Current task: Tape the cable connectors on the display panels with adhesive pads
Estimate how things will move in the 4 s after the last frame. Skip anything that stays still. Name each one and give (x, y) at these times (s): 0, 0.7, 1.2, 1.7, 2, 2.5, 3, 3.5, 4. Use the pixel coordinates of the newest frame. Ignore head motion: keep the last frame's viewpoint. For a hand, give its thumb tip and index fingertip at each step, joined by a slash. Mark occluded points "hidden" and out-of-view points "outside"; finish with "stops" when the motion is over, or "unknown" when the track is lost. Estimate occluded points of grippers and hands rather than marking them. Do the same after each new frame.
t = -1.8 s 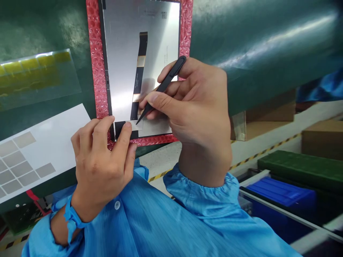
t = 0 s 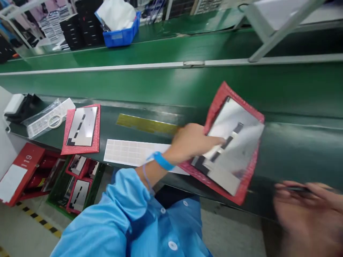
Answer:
black tweezers: (296, 189) (239, 164) (198, 144) (215, 116) (214, 117) (212, 116) (251, 108) (333, 113) outside
display panel on pink bubble wrap: (228, 143) (86, 128) (108, 132) (108, 132) (108, 132) (108, 132) hidden hidden hidden
small yellow tape piece: hidden hidden hidden hidden (192, 128) (192, 126) (217, 118) (276, 113) outside
left hand: (219, 140)/(215, 147) (83, 120)/(79, 123) (173, 130)/(176, 127) (179, 131)/(180, 130) (179, 131)/(181, 130) (178, 129)/(181, 130) (174, 125)/(177, 122) (220, 103)/(222, 102) (335, 73)/outside
right hand: (298, 169)/(305, 184) (210, 157)/(222, 155) (194, 139)/(203, 140) (205, 115)/(215, 115) (204, 117)/(214, 115) (199, 117)/(211, 114) (247, 100)/(259, 104) outside/(339, 102) outside

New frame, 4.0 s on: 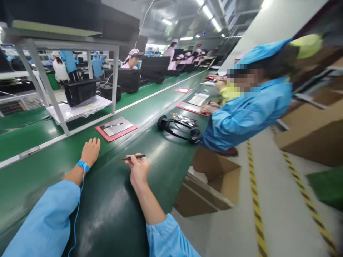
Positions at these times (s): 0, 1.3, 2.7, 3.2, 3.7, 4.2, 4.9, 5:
black tweezers: (134, 157) (145, 159) (129, 220) (127, 225) stops
display panel on pink bubble wrap: (116, 128) (115, 187) (113, 215) (116, 213) stops
small yellow tape piece: (119, 159) hidden (120, 247) (120, 256) stops
left hand: (102, 150)/(101, 144) (134, 225)/(132, 228) outside outside outside outside/(114, 256) stops
right hand: (132, 150)/(133, 154) (146, 152)/(144, 153) (120, 222)/(130, 212) (117, 228)/(129, 217) (117, 230)/(131, 222) (116, 232)/(130, 222) (117, 228)/(130, 221) (117, 229)/(130, 220)

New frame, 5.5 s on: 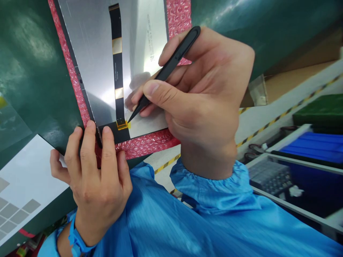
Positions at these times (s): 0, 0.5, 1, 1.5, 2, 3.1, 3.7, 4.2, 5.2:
black tweezers: (165, 74) (164, 74) (164, 72) (164, 73) (180, 70) (170, 78) (105, 149) (30, 194) (151, 85)
grey adhesive pad: (31, 206) (31, 206) (31, 206) (31, 206) (31, 206) (31, 206) (31, 206) (31, 206) (130, 123)
left hand: (118, 154)/(110, 130) (118, 154)/(110, 130) (119, 155)/(110, 130) (118, 154)/(121, 127) (115, 156)/(128, 126) (116, 152)/(121, 126) (39, 212)/(9, 203) (48, 208)/(28, 193) (96, 167)/(97, 149)
right hand: (130, 84)/(164, 68) (133, 81)/(168, 68) (132, 83)/(170, 70) (129, 81)/(164, 71) (151, 77)/(181, 65) (156, 74)/(178, 63) (80, 157)/(99, 139) (22, 205)/(30, 190) (133, 89)/(155, 64)

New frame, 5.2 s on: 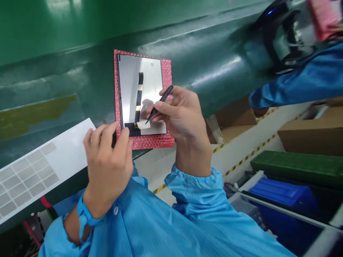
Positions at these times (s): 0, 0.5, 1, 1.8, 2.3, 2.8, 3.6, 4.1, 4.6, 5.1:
black tweezers: (160, 104) (161, 107) (162, 105) (162, 105) (162, 105) (162, 105) (162, 105) (162, 105) (170, 104) (173, 104)
left hand: (123, 142)/(126, 131) (130, 138)/(131, 127) (128, 139)/(132, 128) (129, 139)/(135, 128) (129, 138)/(134, 128) (130, 138)/(132, 128) (128, 138)/(137, 127) (126, 139)/(136, 129) (128, 141)/(135, 129) (132, 141)/(132, 125)
right hand: (151, 104)/(162, 95) (150, 104)/(163, 101) (150, 104)/(163, 103) (150, 105)/(162, 102) (149, 105)/(162, 102) (150, 106)/(162, 102) (151, 106)/(162, 101) (150, 105)/(162, 101) (158, 103)/(170, 101) (162, 101)/(174, 102)

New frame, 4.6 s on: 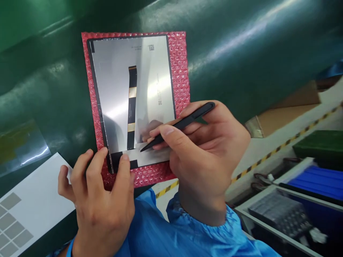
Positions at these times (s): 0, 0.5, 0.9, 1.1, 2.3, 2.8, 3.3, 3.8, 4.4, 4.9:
black tweezers: (178, 126) (183, 124) (178, 124) (172, 123) (169, 148) (161, 138) (150, 123) (173, 95) (179, 85) (174, 77)
display panel on pink bubble wrap: (134, 101) (134, 101) (134, 101) (134, 101) hidden outside outside stops
grey adhesive pad: (132, 154) (132, 154) (132, 154) (132, 154) outside outside hidden hidden hidden hidden
left hand: (121, 173)/(127, 160) (125, 175)/(123, 152) (132, 174)/(132, 149) (116, 175)/(111, 152) unknown
right hand: (159, 124)/(179, 121) (165, 119)/(185, 121) (163, 119)/(183, 118) (160, 117)/(175, 117) (158, 127)/(161, 137) unknown

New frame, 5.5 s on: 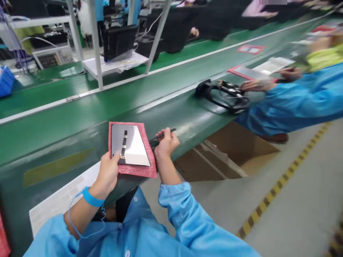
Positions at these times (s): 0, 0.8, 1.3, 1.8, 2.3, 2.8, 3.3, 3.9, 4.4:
black tweezers: (163, 135) (133, 164) (96, 150) (97, 150) (97, 148) (120, 145) (144, 157) (148, 155) (148, 155)
display panel on pink bubble wrap: (130, 147) (128, 161) stops
small yellow tape piece: hidden hidden hidden (92, 159) (92, 160) (111, 159) (136, 173) stops
left hand: (121, 148)/(122, 150) (120, 191)/(118, 184) (87, 169)/(87, 162) (87, 167)/(89, 162) (85, 167)/(89, 161) (82, 165)/(85, 159) (128, 181)/(130, 171) (131, 183)/(133, 170) (132, 183)/(133, 171)
right hand: (167, 126)/(161, 130) (129, 159)/(133, 157) (88, 150)/(95, 150) (91, 148)/(96, 149) (90, 148)/(95, 148) (115, 142)/(120, 145) (137, 154)/(143, 154) (142, 155)/(146, 155) (141, 154)/(145, 154)

